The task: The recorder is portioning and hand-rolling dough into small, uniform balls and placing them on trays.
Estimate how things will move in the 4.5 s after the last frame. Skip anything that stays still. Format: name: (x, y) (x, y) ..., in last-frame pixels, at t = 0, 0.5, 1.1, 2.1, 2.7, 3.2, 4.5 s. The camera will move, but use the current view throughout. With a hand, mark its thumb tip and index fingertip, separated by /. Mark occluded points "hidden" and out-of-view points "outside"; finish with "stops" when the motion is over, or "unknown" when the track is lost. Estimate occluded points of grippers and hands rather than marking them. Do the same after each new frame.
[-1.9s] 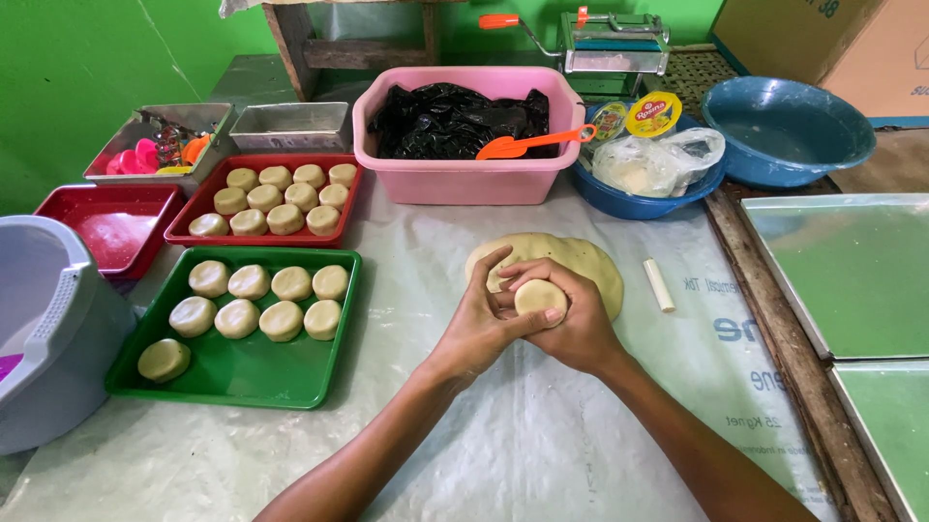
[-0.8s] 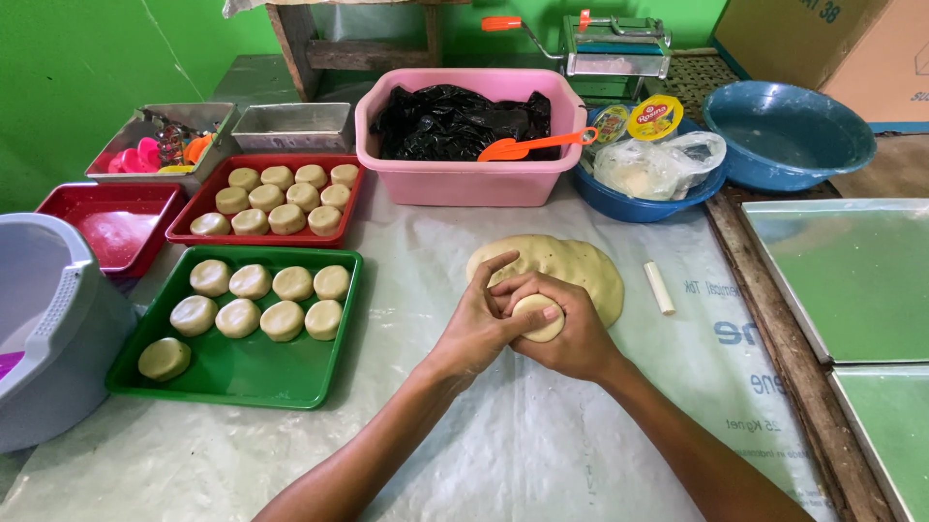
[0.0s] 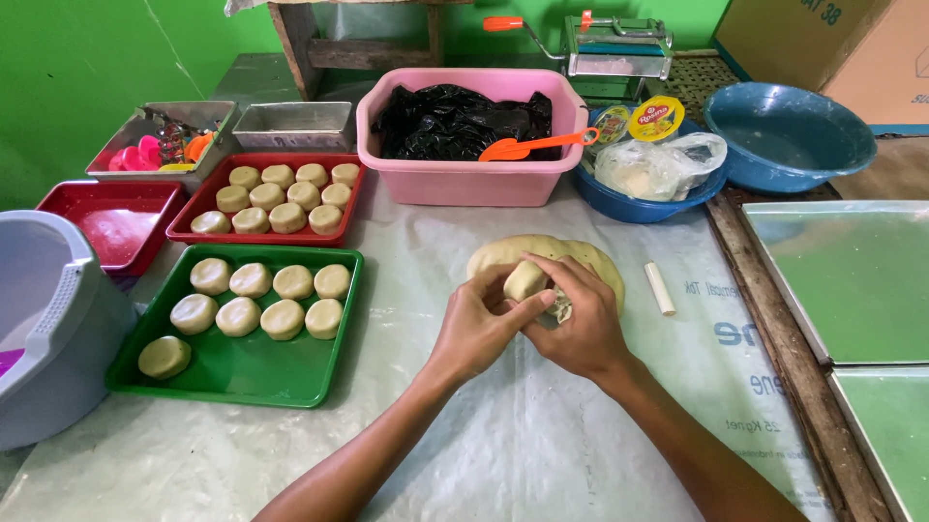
round dough disc: (525, 283) (522, 295) (538, 310) (519, 286) (515, 285) (519, 299) (559, 301)
left hand: (554, 300)/(531, 276) (551, 303)/(545, 308) (542, 307)/(524, 275) (514, 264)/(518, 242) (516, 256)/(537, 286) (542, 297)/(540, 307) (539, 284)/(555, 297)
right hand: (513, 303)/(520, 253) (500, 323)/(507, 263) (502, 324)/(509, 280) (508, 321)/(519, 262) (504, 308)/(514, 252) (498, 330)/(504, 279) (513, 315)/(526, 284)

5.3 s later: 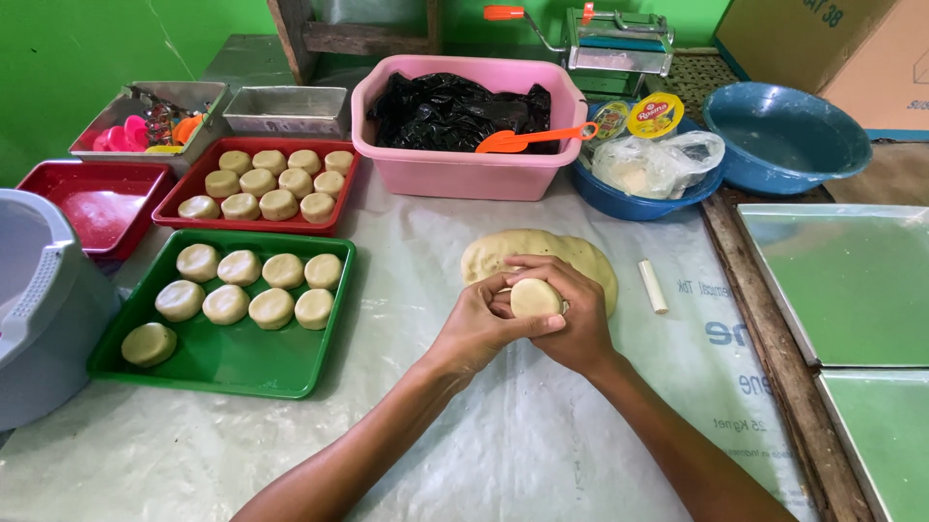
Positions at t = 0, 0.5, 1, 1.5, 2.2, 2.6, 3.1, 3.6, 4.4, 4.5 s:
round dough disc: (536, 300) (518, 296) (520, 303) (530, 305) (524, 313) (528, 308) (503, 283) (510, 289) (526, 295) (525, 296)
left hand: (551, 325)/(539, 287) (544, 316)/(527, 276) (550, 326)/(523, 269) (552, 328)/(520, 263) (547, 318)/(511, 260) (521, 274)/(509, 258) (490, 251)/(508, 253) (507, 253)/(534, 281) (548, 313)/(544, 315) (546, 314)/(542, 314)
right hand: (502, 301)/(510, 284) (499, 310)/(500, 277) (493, 314)/(498, 288) (494, 315)/(502, 290) (482, 325)/(494, 300) (481, 330)/(496, 277) (491, 310)/(506, 257) (489, 304)/(503, 259) (496, 308)/(502, 271) (496, 308)/(501, 273)

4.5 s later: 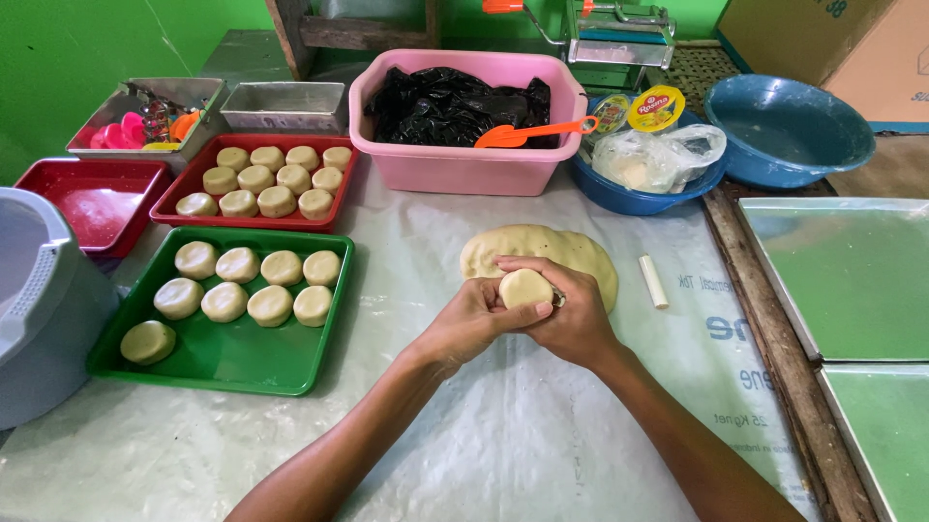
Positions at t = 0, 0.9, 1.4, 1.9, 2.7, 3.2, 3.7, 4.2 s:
round dough disc: (525, 291) (508, 289) (520, 272) (636, 214) (421, 229) (410, 243) (176, 371) (176, 371)
left hand: (547, 309)/(543, 310) (538, 284)/(533, 290) (520, 263)/(522, 277) (602, 327)/(614, 330) (681, 408)/(692, 412) (688, 418)/(694, 420) (710, 423)/(709, 412) (567, 341)/(584, 307)
right hand: (496, 304)/(502, 268) (497, 303)/(496, 262) (511, 284)/(518, 242) (631, 260)/(623, 185) (428, 247)/(415, 216) (421, 258)/(410, 224) (555, 240)/(547, 200) (606, 313)/(622, 257)

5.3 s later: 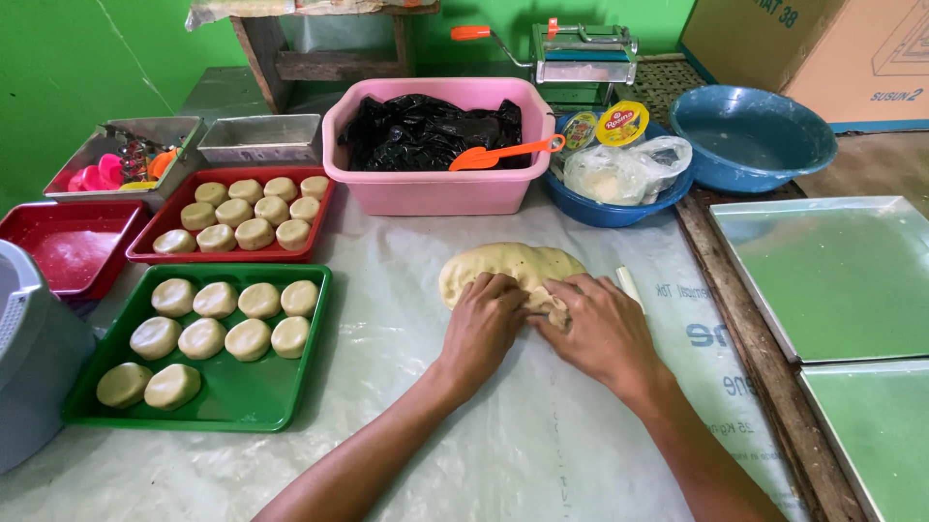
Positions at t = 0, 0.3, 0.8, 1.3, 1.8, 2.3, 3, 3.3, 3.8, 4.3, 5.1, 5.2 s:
small piece of dough: hidden hidden hidden hidden hidden hidden hidden hidden (569, 274) (563, 280) (614, 257) (610, 253)
left hand: (527, 316)/(525, 303) (528, 312)/(523, 300) (518, 309)/(510, 279) (516, 310)/(512, 277) (507, 306)/(503, 275) (505, 307)/(504, 272) (524, 309)/(519, 277) (521, 313)/(517, 276) (537, 309)/(543, 270) (543, 302)/(536, 281) (542, 309)/(534, 296) (531, 309)/(530, 286)
right hand: (536, 316)/(546, 284) (530, 320)/(526, 278) (533, 292)/(535, 280) (540, 274)/(539, 266) (535, 276)/(533, 271) (542, 313)/(517, 274) (569, 299)/(546, 275) (571, 291)/(554, 268) (571, 274)/(554, 257) (565, 288)/(545, 269) (605, 250)/(607, 231) (609, 241)/(601, 220)

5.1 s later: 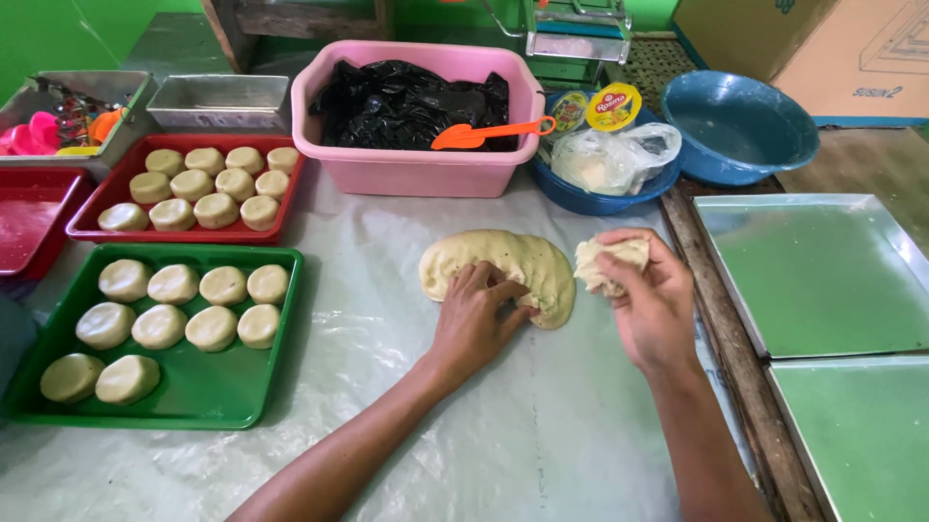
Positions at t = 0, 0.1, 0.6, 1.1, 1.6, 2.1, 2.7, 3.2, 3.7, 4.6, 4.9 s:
small piece of dough: (610, 264) (605, 259) (496, 296) (463, 279) (463, 282) hidden hidden (517, 301) (474, 302) (481, 309) (479, 311)
left hand: (531, 311)/(524, 297) (521, 312)/(520, 287) (505, 252)/(520, 271) (492, 243)/(486, 290) (489, 251)/(478, 303) (466, 240)/(553, 285) (456, 244)/(512, 274) (472, 255)/(495, 244) (515, 302)/(528, 305) (518, 304)/(500, 344) (515, 298)/(501, 341)
right hand: (601, 257)/(604, 237) (605, 246)/(597, 223) (489, 297)/(496, 245) (511, 295)/(522, 238) (515, 287)/(518, 251) (498, 310)/(504, 261) (568, 262)/(566, 329) (542, 297)/(507, 278) (477, 332)/(477, 289) (503, 329)/(490, 315) (502, 318)/(490, 306)

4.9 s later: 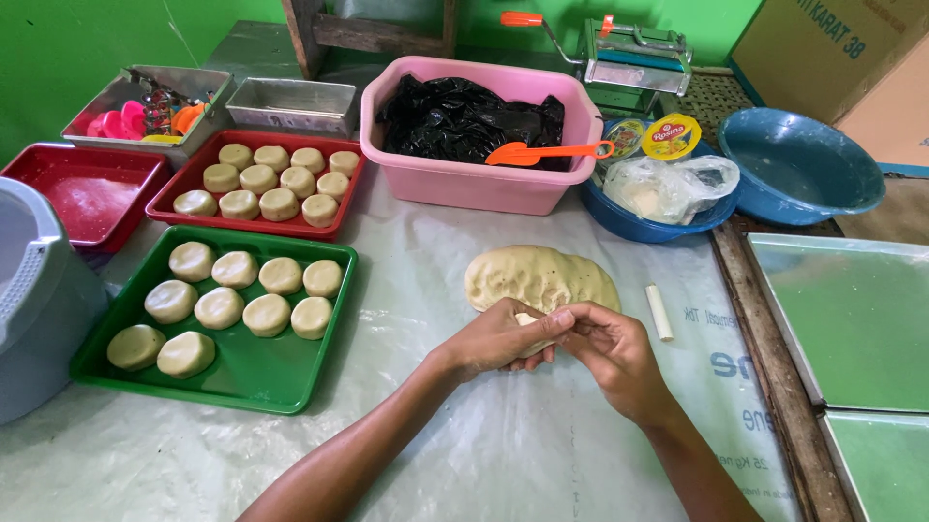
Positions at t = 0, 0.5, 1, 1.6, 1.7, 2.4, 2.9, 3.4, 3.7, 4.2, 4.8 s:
small piece of dough: (531, 329) (518, 318) (504, 305) (529, 308) (534, 318) (533, 341) (538, 334) (520, 328) (518, 326) (540, 335) (572, 349)
left hand: (570, 320)/(551, 362) (554, 315)/(559, 312) (542, 288)/(525, 319) (532, 290)/(539, 269) (549, 305)/(547, 277) (551, 297)/(542, 352) (551, 291)/(547, 346) (542, 305)/(546, 301) (531, 307)/(543, 295) (524, 269)/(514, 341) (517, 278)/(593, 285)
right hand: (555, 339)/(543, 326) (604, 311)/(598, 291) (579, 306)/(571, 291) (575, 306)/(572, 291) (567, 320)/(560, 294) (540, 339)/(535, 333) (554, 328)/(550, 317) (591, 297)/(585, 283) (579, 309)/(575, 291) (575, 303)/(575, 293) (542, 341)/(551, 305)

